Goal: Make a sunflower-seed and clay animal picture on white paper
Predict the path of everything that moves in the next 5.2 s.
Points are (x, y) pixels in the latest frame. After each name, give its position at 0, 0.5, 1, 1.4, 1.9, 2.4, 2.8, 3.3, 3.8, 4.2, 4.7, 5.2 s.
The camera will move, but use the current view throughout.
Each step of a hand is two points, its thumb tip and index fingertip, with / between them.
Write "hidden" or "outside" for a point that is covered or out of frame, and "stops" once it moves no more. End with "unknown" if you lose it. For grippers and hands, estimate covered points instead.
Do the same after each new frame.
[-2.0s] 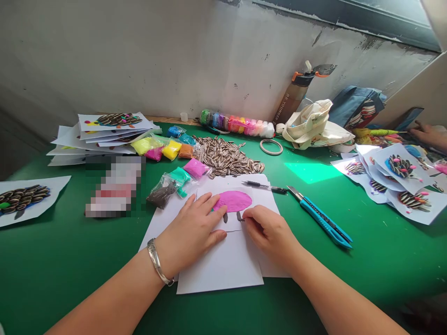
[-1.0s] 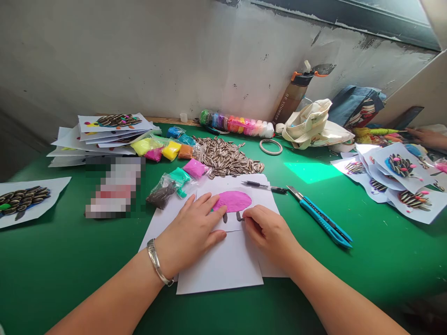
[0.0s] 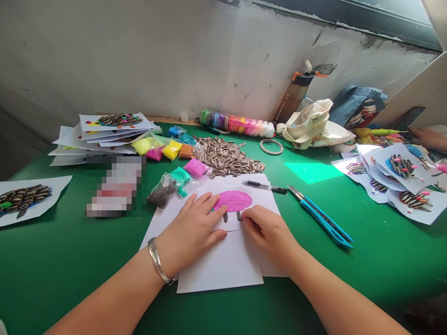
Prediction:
right hand: (248, 219)/(243, 224) (248, 219)/(242, 224) (253, 213)/(244, 211) (253, 219)/(244, 219) (252, 219)/(243, 219) (234, 212)/(225, 219) (233, 219)/(229, 227) (231, 218)/(226, 227) (231, 216)/(224, 224) (232, 215)/(221, 220) (233, 215)/(223, 221) (234, 214)/(227, 220)

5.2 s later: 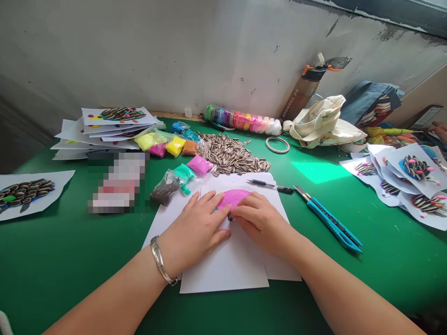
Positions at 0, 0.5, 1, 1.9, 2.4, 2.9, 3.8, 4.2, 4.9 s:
left hand: (228, 230)/(233, 212) (227, 230)/(235, 210) (226, 230)/(234, 209) (226, 230)/(234, 209) (221, 220)/(227, 214) (221, 220)/(227, 216) (223, 226)/(226, 222) stops
right hand: (239, 214)/(232, 220) (238, 224)/(236, 236) (241, 221)/(231, 228) (251, 205)/(244, 213) (243, 211)/(235, 216) (237, 211)/(229, 215) (243, 212)/(239, 219) (244, 212)/(240, 220) (243, 213)/(246, 224)

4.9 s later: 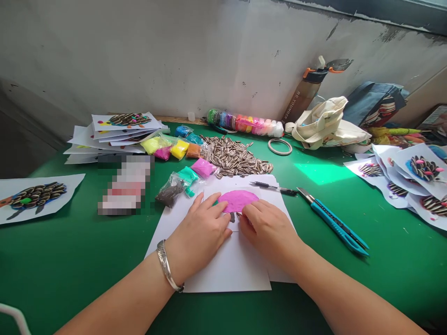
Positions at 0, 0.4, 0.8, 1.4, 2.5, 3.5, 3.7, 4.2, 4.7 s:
right hand: (246, 214)/(249, 225) (246, 216)/(248, 227) (245, 221)/(246, 230) (245, 222)/(248, 233) (239, 225)/(242, 234) (246, 215)/(255, 223) (243, 222)/(250, 228) (245, 221)/(250, 228) (255, 207)/(264, 215)

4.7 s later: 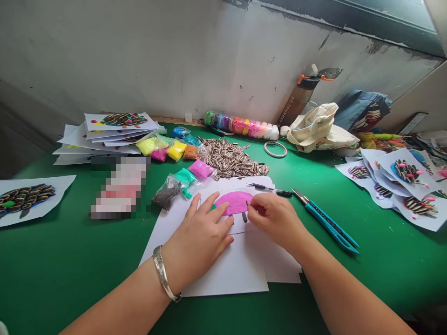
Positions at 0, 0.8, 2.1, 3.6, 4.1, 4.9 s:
small plastic bag of pink clay: (200, 170) (200, 170) (200, 170) (199, 168) (207, 203) (213, 205)
left hand: (228, 233)/(232, 225) (214, 215)/(218, 202) (193, 192)/(199, 192) (189, 185)/(190, 170) (217, 207)/(212, 180) (226, 214)/(223, 197)
right hand: (252, 209)/(261, 216) (256, 212)/(265, 217) (244, 186)/(244, 190) (212, 166)/(209, 174) (216, 195)/(219, 201) (229, 192)/(231, 199)

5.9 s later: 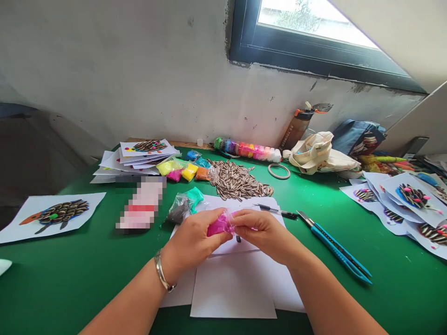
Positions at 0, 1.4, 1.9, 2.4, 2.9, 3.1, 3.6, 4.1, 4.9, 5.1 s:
small plastic bag of pink clay: (219, 225) (220, 224) (215, 217) (217, 220) (220, 222) (220, 222) (221, 223) (221, 223) (221, 230) (220, 230)
left hand: (230, 232)/(232, 219) (232, 232)/(232, 217) (227, 220)/(221, 216) (228, 223)/(222, 217) (230, 226)/(225, 216) (232, 228)/(226, 218) (234, 230)/(230, 221) (233, 231)/(229, 226) (237, 239)/(234, 237) (237, 239)/(229, 244)
right hand: (232, 228)/(229, 240) (233, 230)/(232, 237) (248, 198)/(246, 207) (238, 211)/(238, 211) (235, 213)/(235, 220) (234, 212)/(239, 224) (235, 218)/(232, 223) (237, 223)/(232, 226) (233, 229)/(230, 234) (232, 232)/(229, 235)

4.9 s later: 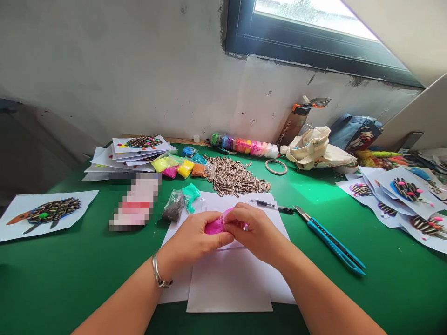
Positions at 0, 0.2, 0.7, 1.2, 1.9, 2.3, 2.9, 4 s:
small plastic bag of pink clay: (217, 226) (216, 226) (213, 228) (207, 221) (197, 200) (205, 192) (197, 191) (199, 191)
left hand: (233, 235)/(231, 233) (233, 235)/(225, 240) (230, 225)/(221, 234) (225, 208)/(219, 220) (212, 192)/(206, 202) (220, 184)/(213, 191) (209, 188)/(202, 187) (209, 189)/(204, 189)
right hand: (229, 225)/(226, 231) (228, 229)/(225, 232) (230, 225)/(224, 226) (235, 213)/(234, 217) (250, 199)/(245, 189) (252, 193)/(250, 202) (237, 200)/(238, 211) (237, 204)/(235, 213)

